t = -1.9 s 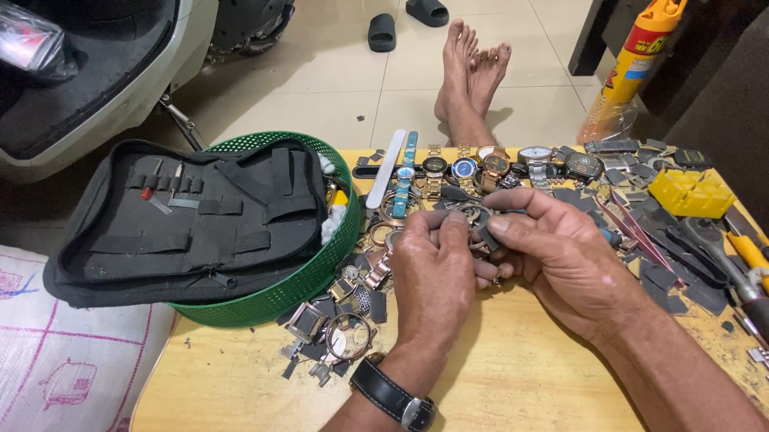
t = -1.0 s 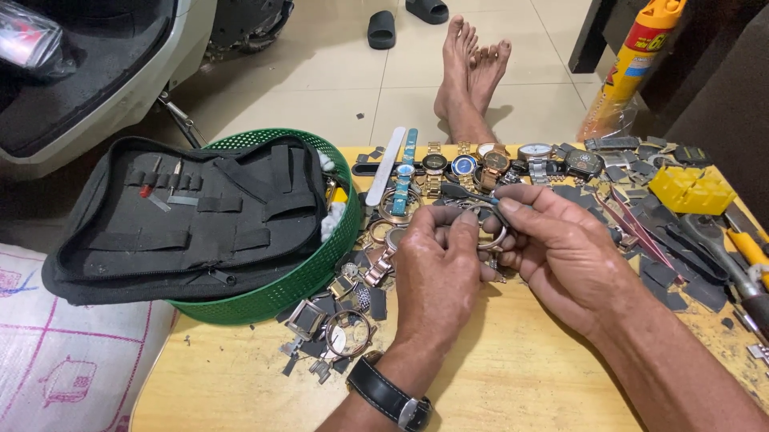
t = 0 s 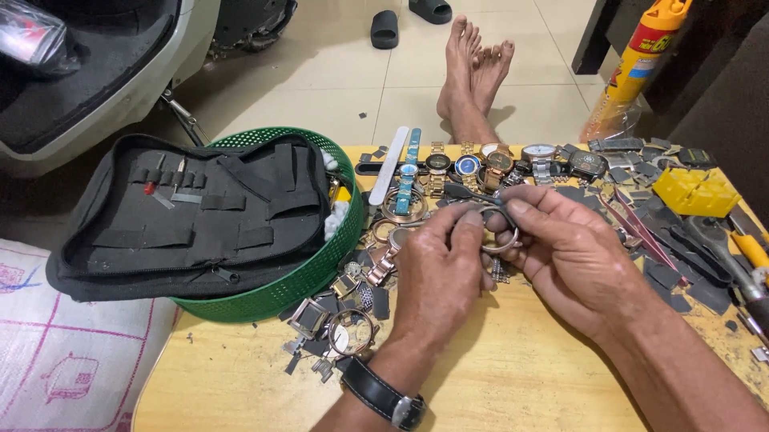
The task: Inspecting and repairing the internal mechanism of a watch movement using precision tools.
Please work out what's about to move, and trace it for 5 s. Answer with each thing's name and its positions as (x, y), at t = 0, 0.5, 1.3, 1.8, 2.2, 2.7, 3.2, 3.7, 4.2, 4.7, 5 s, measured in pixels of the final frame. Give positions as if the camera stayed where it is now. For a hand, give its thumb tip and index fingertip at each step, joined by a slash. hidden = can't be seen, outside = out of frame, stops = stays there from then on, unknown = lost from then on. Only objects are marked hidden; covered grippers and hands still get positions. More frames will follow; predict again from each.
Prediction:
silver round watch case: (495, 229) (497, 224) (488, 224) (493, 227) (493, 230) (487, 220) (478, 220) (475, 219) (470, 215) (490, 225) (483, 221)
small gray sandpaper piece: (508, 216) (510, 210) (500, 215) (502, 220) (494, 221) (503, 209) (494, 220) (488, 222) (500, 219) stops
left hand: (479, 224)/(488, 211) (482, 221)/(491, 223) (478, 221)/(481, 217) (480, 223)/(483, 219) (482, 227)/(487, 227) (480, 224)/(483, 208) (474, 224)/(458, 196) (472, 222)/(463, 201) (462, 219)/(459, 203) (477, 225)/(483, 204) (469, 220)/(471, 202)
right hand: (520, 207)/(505, 192) (524, 202)/(510, 189) (511, 210)/(506, 191) (513, 213)/(500, 195) (505, 212)/(496, 206) (511, 205)/(507, 199) (507, 217)/(500, 198) (504, 216)/(495, 196) (511, 214)/(503, 185) (517, 204)/(504, 194) (513, 208)/(502, 198)

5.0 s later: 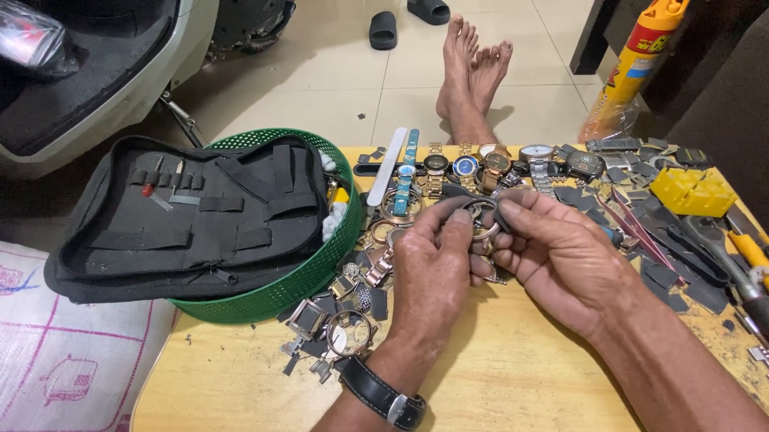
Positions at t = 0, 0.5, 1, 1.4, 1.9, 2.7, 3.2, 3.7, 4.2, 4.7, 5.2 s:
silver round watch case: (481, 221) (498, 227) (501, 237) (472, 220) (513, 237) (480, 226) (505, 243) (506, 231) (507, 224) (503, 231) (515, 232)
small gray sandpaper piece: (501, 217) (506, 206) (504, 213) (488, 227) hidden hidden hidden hidden hidden hidden hidden
left hand: (467, 220)/(469, 201) (480, 227)/(489, 203) (483, 231)/(496, 207) (462, 216)/(460, 204) (497, 240)/(502, 216) (468, 227)/(467, 219) (486, 229)/(493, 217) (487, 220)/(494, 216) (485, 213)/(490, 209) (482, 216)/(482, 208) (494, 218)/(486, 226)
right hand: (511, 208)/(500, 198) (520, 194)/(505, 192) (515, 205)/(503, 197) (497, 220)/(488, 195) (524, 199)/(511, 192) (506, 220)/(493, 199) (521, 209)/(507, 197) (531, 206)/(506, 187) (526, 199)/(521, 191) (526, 217)/(522, 199) (539, 205)/(528, 197)

